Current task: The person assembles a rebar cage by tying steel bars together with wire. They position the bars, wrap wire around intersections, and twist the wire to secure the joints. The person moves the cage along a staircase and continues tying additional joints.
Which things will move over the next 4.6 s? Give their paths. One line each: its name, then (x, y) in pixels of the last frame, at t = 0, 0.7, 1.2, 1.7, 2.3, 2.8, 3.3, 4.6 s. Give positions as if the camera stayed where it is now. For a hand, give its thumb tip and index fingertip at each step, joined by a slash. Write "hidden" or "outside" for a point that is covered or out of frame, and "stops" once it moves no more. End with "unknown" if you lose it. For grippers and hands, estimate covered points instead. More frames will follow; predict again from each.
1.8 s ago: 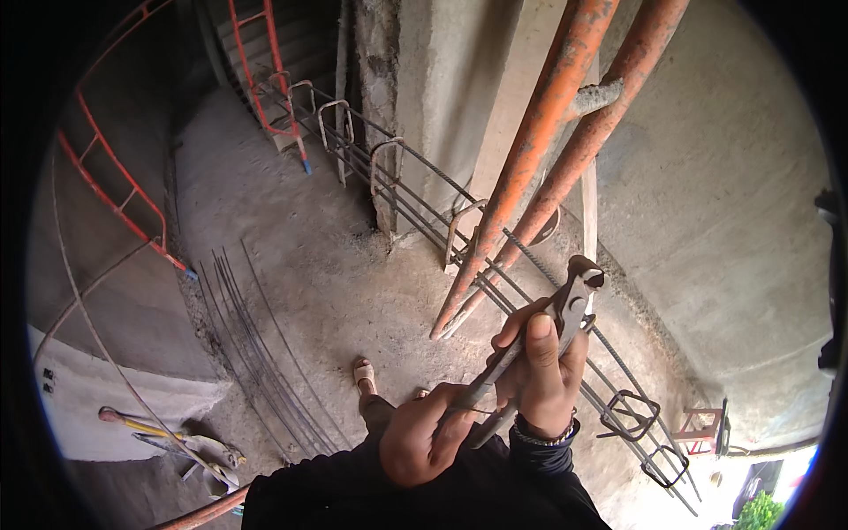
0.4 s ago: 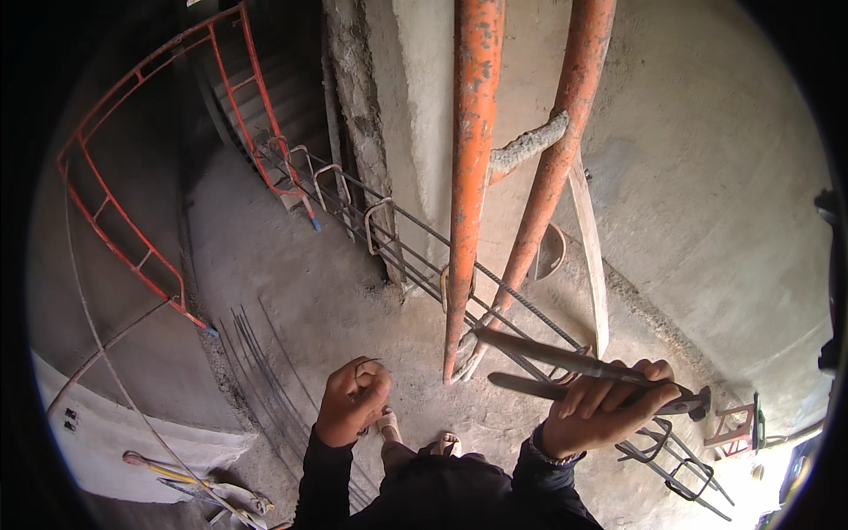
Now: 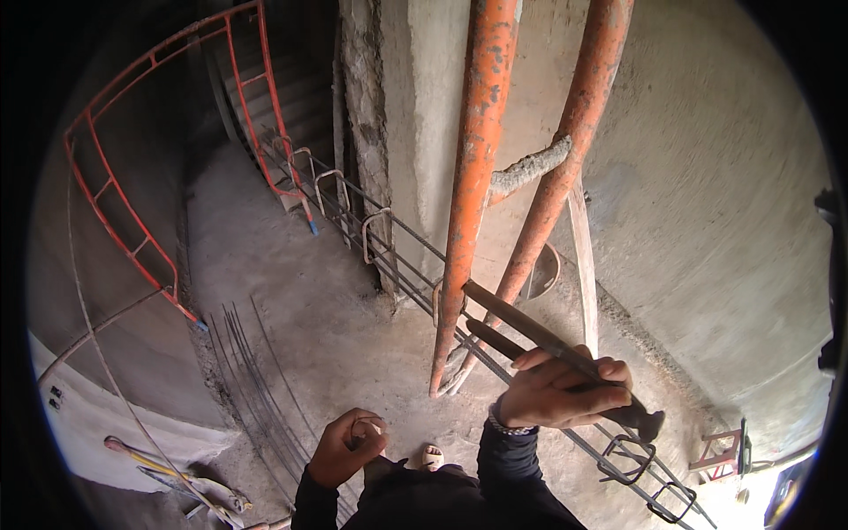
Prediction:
steel tying pincers: (567, 364) (479, 351) (468, 406) (483, 362) (495, 419) (593, 486) outside outside
length of thin tie wire: (371, 427) hidden hidden hidden hidden (501, 476) (453, 494) outside
left hand: (381, 440)/(380, 426) (364, 418)/(353, 432) (430, 445)/(432, 431) (438, 434)/(449, 431) (436, 481)/(449, 476) (495, 471)/(494, 490) (447, 475)/(455, 488) outside
right hand: (636, 399)/(616, 358) (515, 347)/(495, 339) (482, 383)/(459, 384) (488, 339)/(460, 371) (506, 390)/(469, 412) (653, 472)/(609, 478) outside outside

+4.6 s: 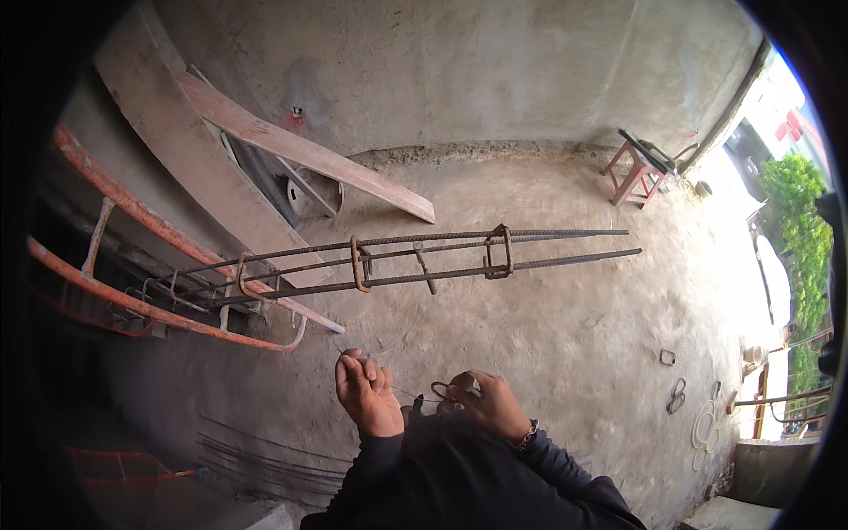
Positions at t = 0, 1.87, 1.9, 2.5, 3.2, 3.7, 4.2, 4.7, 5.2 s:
steel tying pincers: (457, 395) hidden hidden hidden hidden (210, 387) (276, 384) hidden hidden
long rebar cage with stirrups: (252, 276) (252, 276) (252, 276) (252, 276) (252, 276) (252, 276) (252, 276) (252, 276) (159, 296)
length of thin tie wire: (404, 391) (273, 454) (268, 456) (241, 511) hidden hidden hidden hidden hidden
left hand: (348, 360)/(359, 354) (234, 457)/(235, 449) (230, 465)/(229, 456) outside/(216, 528) (181, 518)/(182, 514) (181, 435)/(188, 438) (130, 376)/(132, 371) (129, 318)/(128, 311) (138, 320)/(139, 315)
right hand: (454, 392)/(457, 388) (337, 450)/(328, 452) (325, 454)/(318, 456) (263, 499)/(273, 502) (202, 472)/(208, 480) (210, 395)/(212, 395) (269, 392)/(277, 392) (249, 384)/(259, 389) (229, 356)/(233, 357)

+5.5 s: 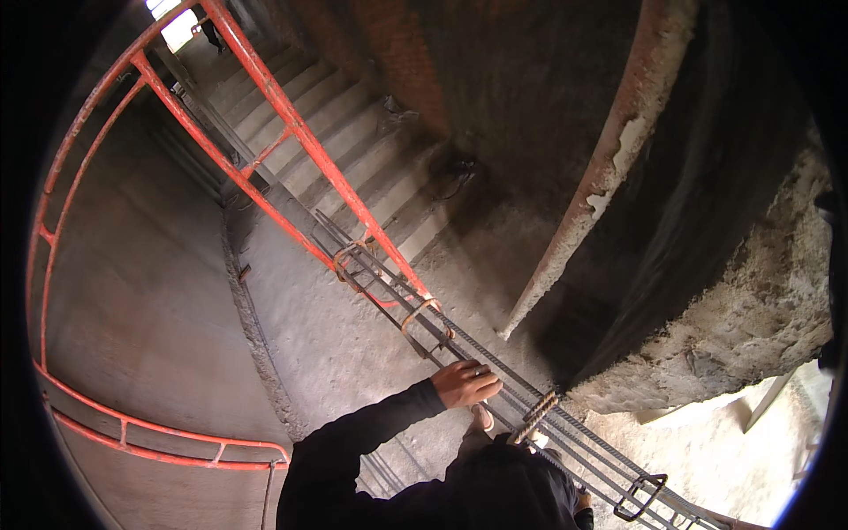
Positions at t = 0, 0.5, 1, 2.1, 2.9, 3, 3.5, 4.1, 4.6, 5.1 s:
steel tying pincers: hidden hidden hidden hidden hidden hidden (583, 517) (587, 486) (582, 448) (594, 434)
left hand: (487, 391)/(496, 385) (477, 400)/(486, 393) (476, 403)/(483, 397) (498, 437)/(490, 419) (498, 442)/(477, 415) (497, 425)/(478, 407) (490, 414)/(473, 395) (490, 422)/(465, 396) (498, 413)/(477, 397) (509, 406)/(490, 386)
right hand: (568, 489)/(569, 495) (567, 485)/(568, 489) (570, 488)/(572, 492) (560, 501)/(563, 499) (558, 497)/(557, 503) (561, 495)/(561, 499) (603, 505)/(592, 514) (591, 480)/(583, 486) (575, 431)/(579, 435) (590, 419)/(589, 423)

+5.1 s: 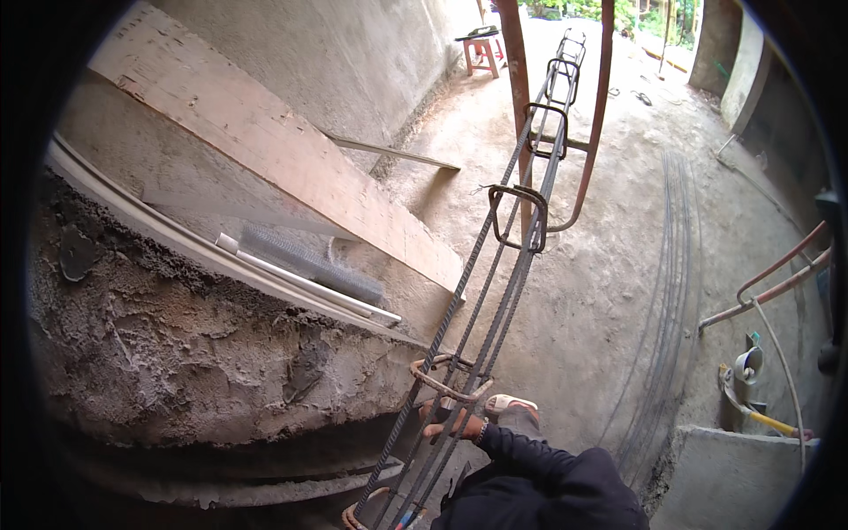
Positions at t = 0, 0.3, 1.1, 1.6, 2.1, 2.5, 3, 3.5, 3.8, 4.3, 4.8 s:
steel tying pincers: (439, 416) (441, 415) (499, 405) (575, 349) (586, 333) (595, 356) (588, 347) (581, 339) (571, 343) (591, 361) (585, 373)
long rebar cage with stirrups: (517, 219) (520, 219) (518, 227) (460, 334) (450, 334) (462, 294) (475, 299) (460, 332) (460, 329) (472, 287) (507, 234)
length of thin tie wire: hidden hidden hidden hidden (609, 293) (616, 320) (601, 315) (585, 311) (575, 321) (598, 325) (602, 322)
left hand: outside outside (410, 529)/outside (422, 518)/outside (423, 521)/outside outside (431, 520)/(420, 528) (423, 513)/outside (414, 515)/(424, 529) (419, 524)/outside outside
right hand: (421, 431)/(430, 423) (424, 433)/(437, 424) (481, 399)/(481, 395) (565, 316)/(570, 331) (575, 298)/(587, 316) (586, 325)/(594, 344) (591, 353)/(589, 347) (557, 333)/(569, 344) (550, 343)/(566, 350) (571, 347)/(585, 358) (562, 352)/(577, 359)

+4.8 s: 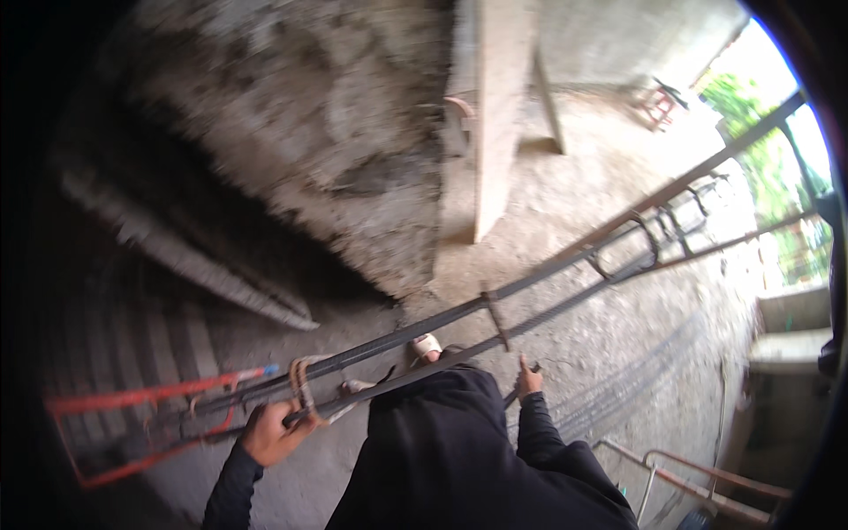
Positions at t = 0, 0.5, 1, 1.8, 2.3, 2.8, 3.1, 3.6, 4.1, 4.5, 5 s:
steel tying pincers: (521, 387) (517, 392) (569, 340) (568, 339) (565, 337) (556, 336) (628, 338) (652, 332) (619, 341) (613, 348) (625, 344)
long rebar cage with stirrups: (623, 248) (623, 253) (632, 253) (636, 254) (630, 258) (605, 254) (608, 254) (615, 255) (615, 257) (637, 249) (644, 248)
length of thin tie wire: (577, 367) (599, 371) (634, 377) (645, 376) (631, 345) (651, 342) (659, 341) (668, 322) hidden hidden hidden
left hand: (319, 422)/(308, 418) (313, 419)/(311, 421) (309, 416)/(302, 417) (287, 417)/(273, 400) (636, 268)/(618, 250) (613, 254)/(568, 273) (612, 254)/(575, 291) (633, 264)/(599, 298) (629, 265)/(599, 297) (653, 244)/(616, 270) (664, 245)/(616, 265)
right hand: (521, 356)/(525, 371) (529, 360)/(526, 375) (573, 299)/(560, 295) (564, 305)/(567, 306) (564, 306)/(548, 299) (551, 316)/(530, 304) (618, 323)/(606, 315) (636, 320)/(628, 320) (616, 348)/(617, 347) (609, 360)/(618, 361) (596, 348)/(608, 355)

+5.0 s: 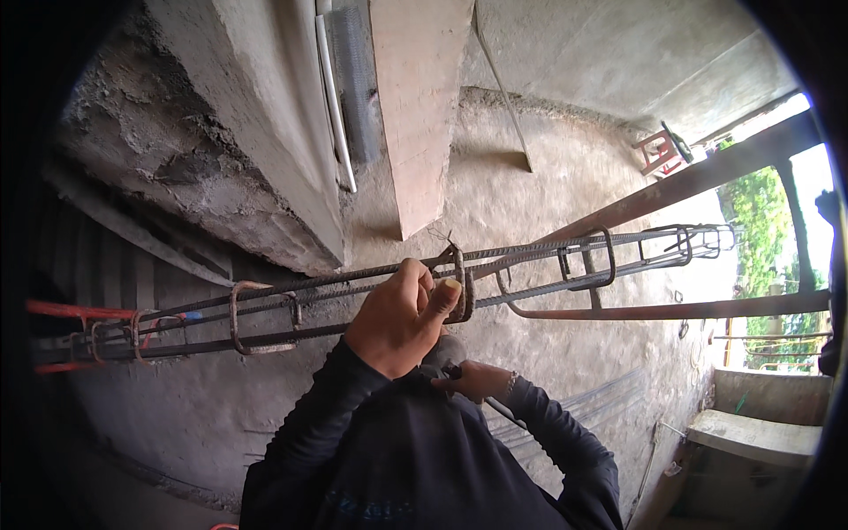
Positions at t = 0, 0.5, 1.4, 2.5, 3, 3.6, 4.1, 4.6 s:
steel tying pincers: (477, 391) (449, 364) (561, 357) (514, 318) hidden hidden hidden hidden
long rebar cage with stirrups: (453, 284) (453, 285) (453, 279) (462, 273) (464, 265) (465, 255) stops
left hand: (461, 287)/(424, 296) (482, 329)/(433, 313) (476, 311)/(435, 310) (487, 304)/(452, 298) (493, 291)/(456, 279) (497, 283)/(457, 267) (499, 280)/(460, 270) (492, 287)/(459, 276)
right hand: (432, 385)/(456, 396) (422, 372)/(436, 374) (600, 389)/(566, 378) (516, 305)/(539, 301) (424, 343)/(425, 347) (426, 329)/(430, 336) (437, 333)/(440, 340) (441, 332)/(445, 344)

